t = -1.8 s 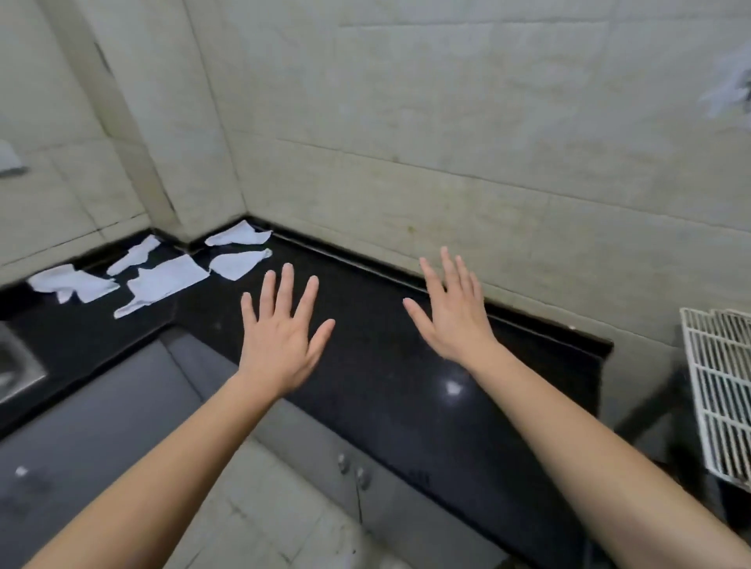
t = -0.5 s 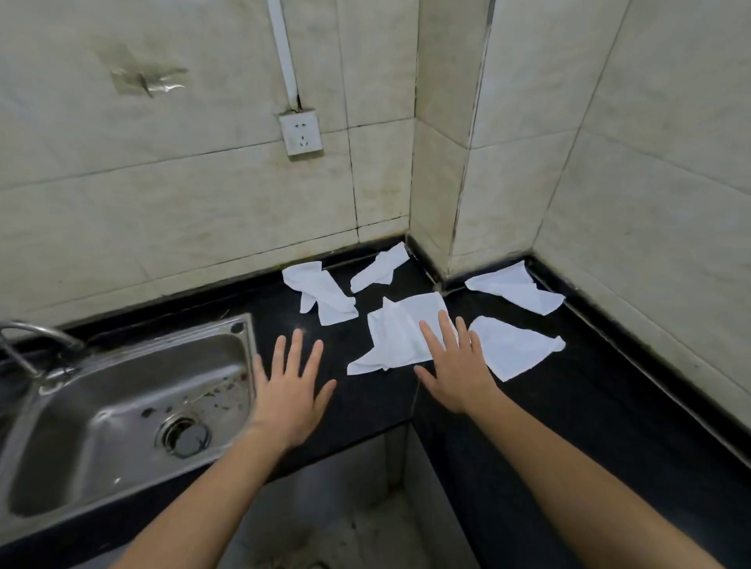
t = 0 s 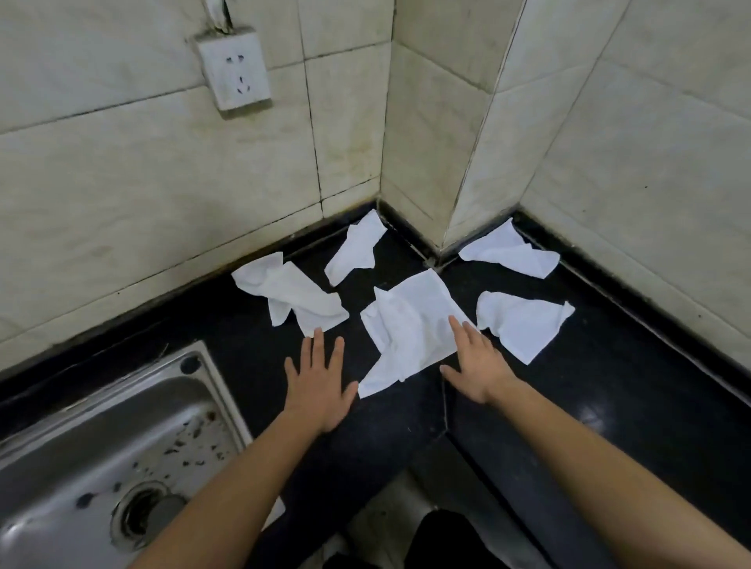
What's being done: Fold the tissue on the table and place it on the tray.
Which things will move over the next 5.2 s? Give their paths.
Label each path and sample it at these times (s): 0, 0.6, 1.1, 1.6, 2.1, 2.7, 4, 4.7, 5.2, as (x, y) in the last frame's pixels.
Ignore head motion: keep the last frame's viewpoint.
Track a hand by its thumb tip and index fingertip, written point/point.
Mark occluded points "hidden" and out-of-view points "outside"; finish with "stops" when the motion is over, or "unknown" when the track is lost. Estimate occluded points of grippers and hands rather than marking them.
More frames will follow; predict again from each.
white square tissue: (398, 338) (401, 340) (398, 349) (391, 367) (333, 287) (321, 412) (311, 395) (314, 389) (321, 388)
left hand: (356, 375)/(337, 332) (379, 316)/(392, 292) (365, 330)/(365, 329) (352, 363)/(346, 363) (261, 275)/(258, 277) (269, 553)/(278, 512) (252, 402)/(243, 394) (296, 412)/(274, 390) (323, 406)/(299, 374)
right hand: (442, 364)/(454, 315) (424, 339)/(436, 335) (439, 346)/(441, 348) (429, 352)/(432, 352) (382, 262)/(382, 259) (391, 432)/(390, 429) (342, 348)/(343, 337) (339, 370)/(348, 341) (351, 369)/(355, 375)

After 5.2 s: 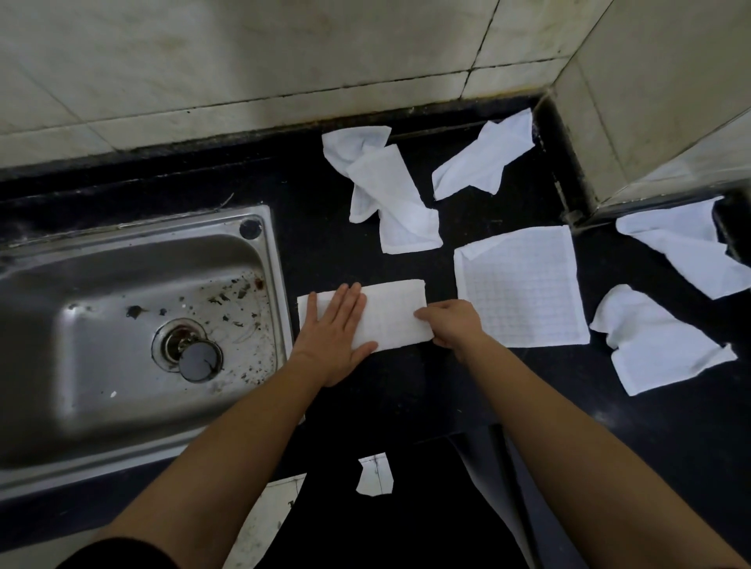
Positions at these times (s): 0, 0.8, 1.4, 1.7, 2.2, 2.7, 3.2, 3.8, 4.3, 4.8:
white square tissue: (378, 316) (323, 326) (331, 326) (331, 326) (328, 327) (339, 328) (368, 308) (541, 493) outside hidden
left hand: (374, 339)/(359, 291) (276, 329)/(290, 320) (297, 327)/(296, 315) (314, 350)/(314, 308) (310, 355)/(302, 307) (297, 345)/(283, 302) (337, 306)/(326, 295) (524, 428)/(520, 419) outside unknown
right hand: (420, 312)/(421, 319) (327, 318)/(329, 299) (365, 310)/(357, 299) (357, 332)/(351, 304) (353, 335)/(352, 301) (357, 318)/(357, 311) (382, 288)/(375, 281) (595, 470)/(546, 449) outside unknown

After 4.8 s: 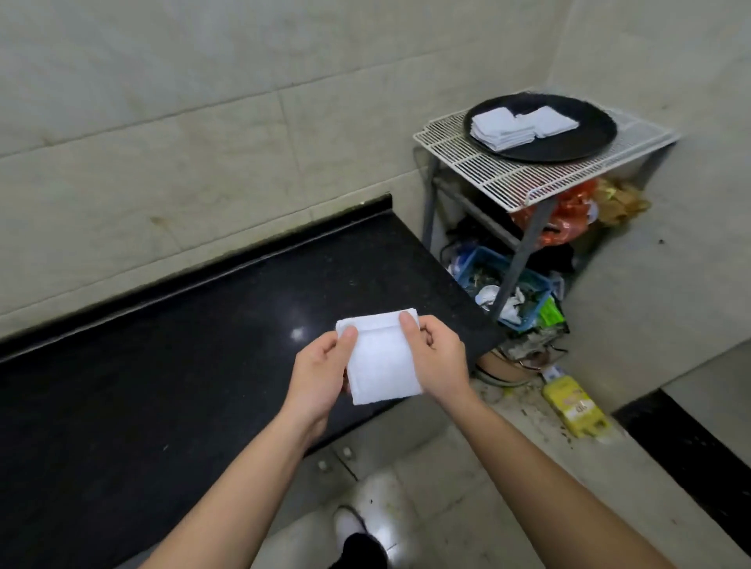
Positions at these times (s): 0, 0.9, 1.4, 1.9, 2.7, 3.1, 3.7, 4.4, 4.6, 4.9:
white square tissue: (381, 358) (589, 129) (585, 91) (571, 91) (569, 98) (565, 105) hidden hidden hidden hidden
left hand: (352, 331)/(363, 349) (552, 122)/(554, 137) (544, 112)/(541, 109) (537, 109)/(520, 102) (523, 116)/(523, 117) (506, 71)/(478, 51) (331, 270)/(265, 273) outside outside outside
right hand: (405, 317)/(409, 344) (598, 132)/(586, 141) (572, 103)/(562, 104) (568, 102)/(560, 102) (564, 103)/(557, 101) (542, 59)/(536, 42) (364, 223)/(339, 182) outside outside outside

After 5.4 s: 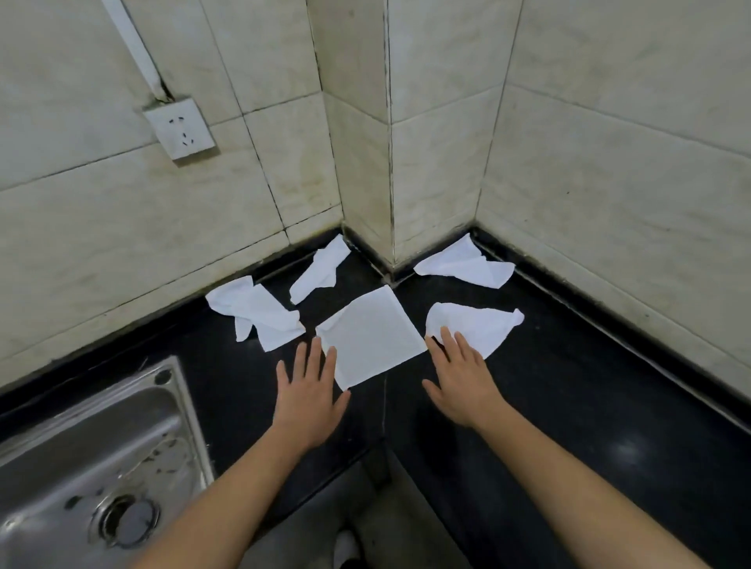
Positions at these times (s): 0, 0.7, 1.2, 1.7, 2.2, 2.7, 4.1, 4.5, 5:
white square tissue: (371, 336) (364, 343) (365, 346) (358, 338) (345, 286) (358, 380) (360, 362) (357, 363) (349, 365)
left hand: (349, 384)/(329, 342) (331, 395)/(340, 385) (326, 403)/(329, 389) (310, 343)/(305, 341) (296, 294)/(296, 292) (306, 424)/(317, 426) (306, 340)/(299, 346) (310, 373)/(299, 365) (325, 366)/(318, 347)
right hand: (423, 373)/(432, 329) (409, 389)/(398, 361) (425, 404)/(413, 380) (397, 323)/(397, 326) (395, 290)/(391, 287) (408, 409)/(403, 410) (400, 327)/(410, 327) (399, 351)/(410, 343) (347, 359)/(353, 334)

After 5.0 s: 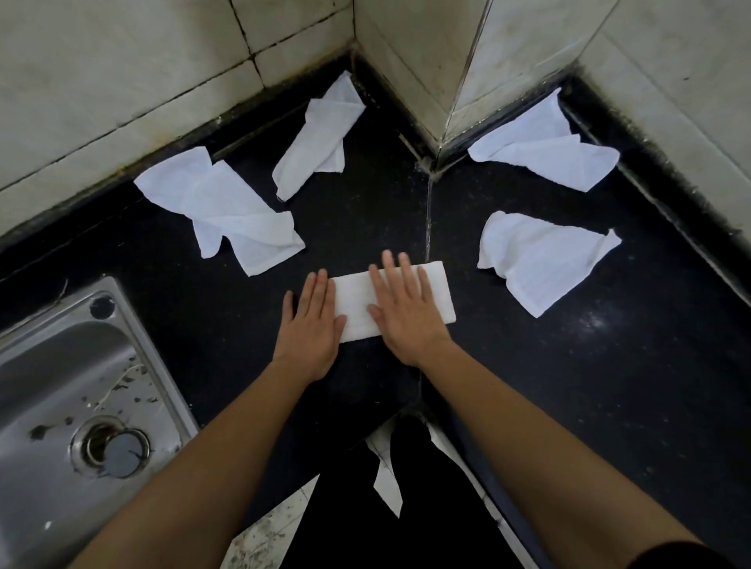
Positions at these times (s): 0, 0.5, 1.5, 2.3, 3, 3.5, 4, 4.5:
white square tissue: (370, 303) (383, 301) (358, 305) (340, 307) (345, 307) (343, 307) (404, 315) (630, 550)
left hand: (340, 313)/(327, 280) (347, 318)/(324, 279) (296, 315)/(288, 297) (324, 330)/(307, 276) (329, 353)/(313, 272) (329, 348)/(305, 270) (349, 329)/(340, 301) (599, 510)/(618, 491)
right hand: (373, 304)/(379, 265) (449, 286)/(469, 272) (383, 281)/(386, 266) (360, 312)/(358, 275) (372, 290)/(396, 277) (363, 296)/(368, 299) (411, 311)/(407, 298) outside/(648, 548)

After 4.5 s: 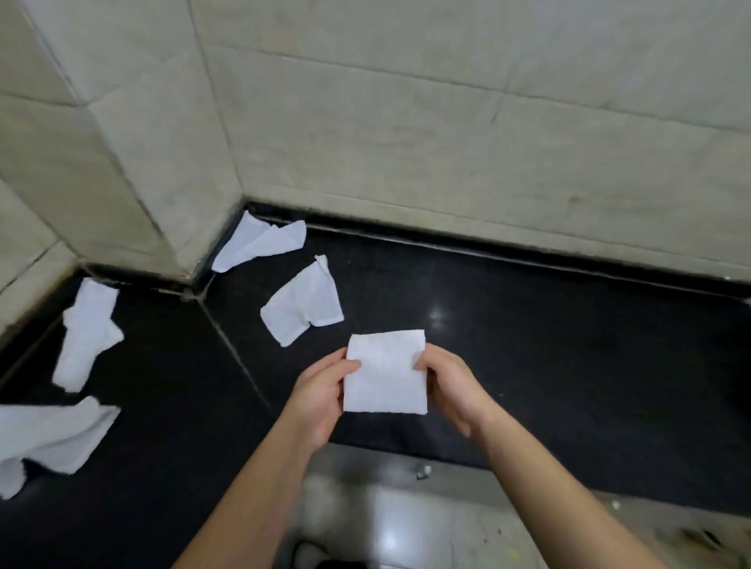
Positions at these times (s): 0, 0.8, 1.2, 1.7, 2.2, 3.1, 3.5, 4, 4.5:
white square tissue: (386, 372) outside outside outside outside outside outside outside outside
left hand: (359, 367)/(367, 354) outside outside outside outside outside outside outside outside
right hand: (417, 369)/(399, 366) outside outside outside outside outside outside outside outside

